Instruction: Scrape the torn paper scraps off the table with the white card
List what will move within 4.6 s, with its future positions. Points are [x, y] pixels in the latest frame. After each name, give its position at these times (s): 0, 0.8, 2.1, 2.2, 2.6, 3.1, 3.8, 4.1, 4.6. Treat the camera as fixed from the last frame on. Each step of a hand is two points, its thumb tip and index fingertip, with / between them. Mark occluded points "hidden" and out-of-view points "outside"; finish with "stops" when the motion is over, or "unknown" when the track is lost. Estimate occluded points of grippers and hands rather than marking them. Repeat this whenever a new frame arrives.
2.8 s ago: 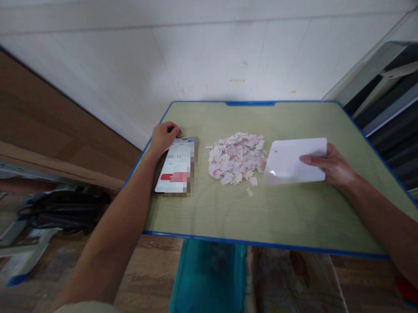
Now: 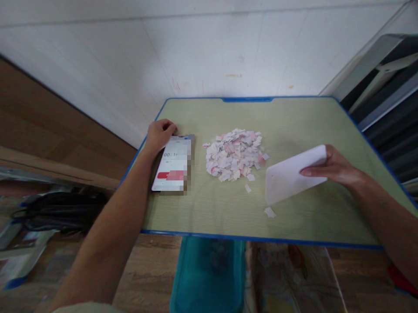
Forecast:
white plastic card: [295, 175] [279, 180] [283, 174] [295, 171] [295, 180] [290, 199] [286, 174] [283, 161] [286, 160]
large white paper scrap: [269, 212] [269, 212] [269, 212] [269, 212] [274, 219] [281, 243] hidden hidden hidden
narrow cream paper scrap: [248, 188] [248, 188] [248, 188] [248, 188] [248, 188] [248, 188] [259, 206] stops
right hand: [298, 175]/[297, 169] [282, 185]/[281, 179] [287, 171]/[283, 164] [297, 168]/[295, 163] [299, 179]/[295, 173] [302, 198]/[296, 192] [287, 173]/[288, 166] [286, 163]/[288, 157] [288, 160]/[286, 155]

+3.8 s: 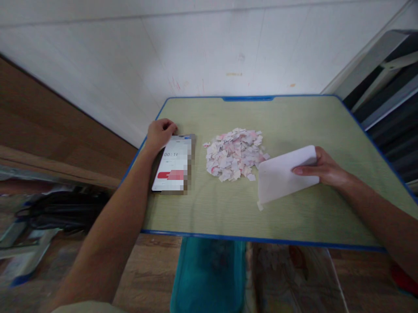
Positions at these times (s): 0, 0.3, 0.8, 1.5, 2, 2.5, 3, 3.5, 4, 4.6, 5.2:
white plastic card: [287, 174] [284, 161] [287, 160] [287, 159] [289, 168] [289, 186] [289, 188] [303, 190] [301, 205] [302, 193] [291, 152]
narrow cream paper scrap: [260, 206] [260, 207] [260, 207] [260, 207] [260, 207] [264, 228] [275, 240] [275, 240] [275, 240] [296, 240] hidden
small white paper scrap: hidden hidden [266, 197] [266, 197] [273, 201] [274, 229] [288, 225] hidden hidden hidden hidden
oblong white paper scrap: hidden hidden hidden [253, 185] [263, 201] [270, 225] [284, 228] [287, 232] hidden hidden hidden
right hand: [289, 173]/[289, 166] [287, 163]/[289, 156] [289, 160]/[287, 155] [289, 160]/[287, 153] [290, 168]/[290, 162] [294, 186]/[292, 181] [298, 189]/[292, 183] [309, 186]/[302, 179] [308, 197]/[301, 191] [308, 191]/[302, 186] [292, 151]/[293, 145]

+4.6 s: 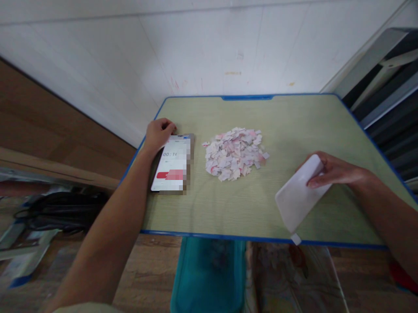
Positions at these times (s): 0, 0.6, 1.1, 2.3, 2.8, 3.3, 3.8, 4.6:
white plastic card: [301, 192] [291, 151] [297, 147] [291, 161] [300, 172] [297, 201] [290, 158] [284, 161]
oblong white paper scrap: hidden hidden [261, 177] [271, 190] [278, 209] [288, 245] hidden hidden
right hand: [308, 189]/[301, 185] [292, 150]/[292, 144] [297, 144]/[301, 141] [293, 161]/[293, 154] [302, 171]/[304, 168] [304, 197]/[302, 191] [290, 160]/[290, 153] [286, 163]/[287, 157]

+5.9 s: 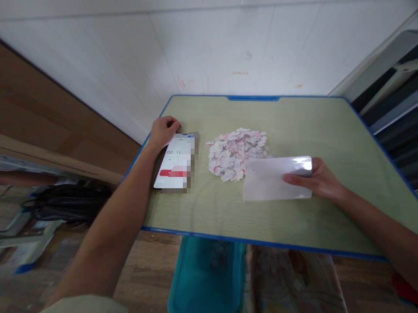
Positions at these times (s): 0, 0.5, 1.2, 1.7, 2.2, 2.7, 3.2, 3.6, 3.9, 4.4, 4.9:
white plastic card: [278, 179] [267, 191] [255, 209] [261, 201] [257, 218] [315, 141] [310, 147] [314, 138] [309, 139] [299, 151] [298, 162]
square white paper scrap: hidden hidden hidden hidden hidden [270, 158] [268, 163] [267, 170] [267, 170] [267, 174] [266, 191]
pink paper scrap: hidden hidden hidden hidden hidden hidden hidden hidden hidden [261, 172] [260, 192]
right hand: [280, 179]/[280, 176] [269, 192]/[268, 190] [260, 216]/[279, 220] [265, 205]/[268, 206] [264, 222]/[281, 219] [315, 136]/[315, 135] [309, 141]/[313, 144] [315, 135]/[320, 131] [309, 138]/[312, 133] [300, 151]/[299, 146] [299, 163]/[298, 157]

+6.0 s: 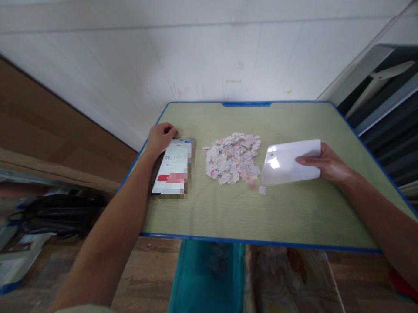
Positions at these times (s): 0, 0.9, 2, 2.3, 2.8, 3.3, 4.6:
white plastic card: [291, 162] [291, 163] [291, 160] [287, 164] [282, 165] [281, 168] [292, 170]
square white paper scrap: [262, 190] [261, 190] [271, 205] stops
pink paper scrap: [252, 184] [252, 184] [252, 184] [250, 188] [251, 208] stops
right hand: [292, 161]/[294, 157] [291, 162]/[291, 155] [291, 161]/[292, 156] [288, 165]/[285, 159] [284, 167]/[282, 160] [284, 172]/[283, 164] [291, 170]/[292, 166]

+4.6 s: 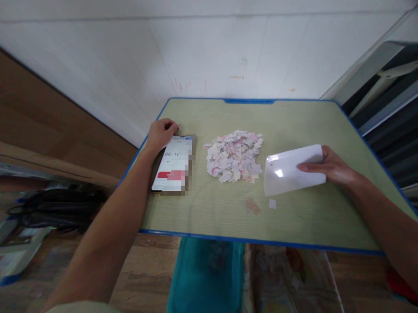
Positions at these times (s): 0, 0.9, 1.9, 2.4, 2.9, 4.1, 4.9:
white plastic card: [295, 170] [287, 156] [287, 161] [284, 166] [291, 171] [294, 162] [285, 161]
right hand: [294, 169]/[294, 165] [288, 154]/[290, 151] [288, 161]/[290, 156] [286, 167]/[285, 159] [289, 171]/[288, 165] [294, 161]/[295, 157] [285, 162]/[285, 154]

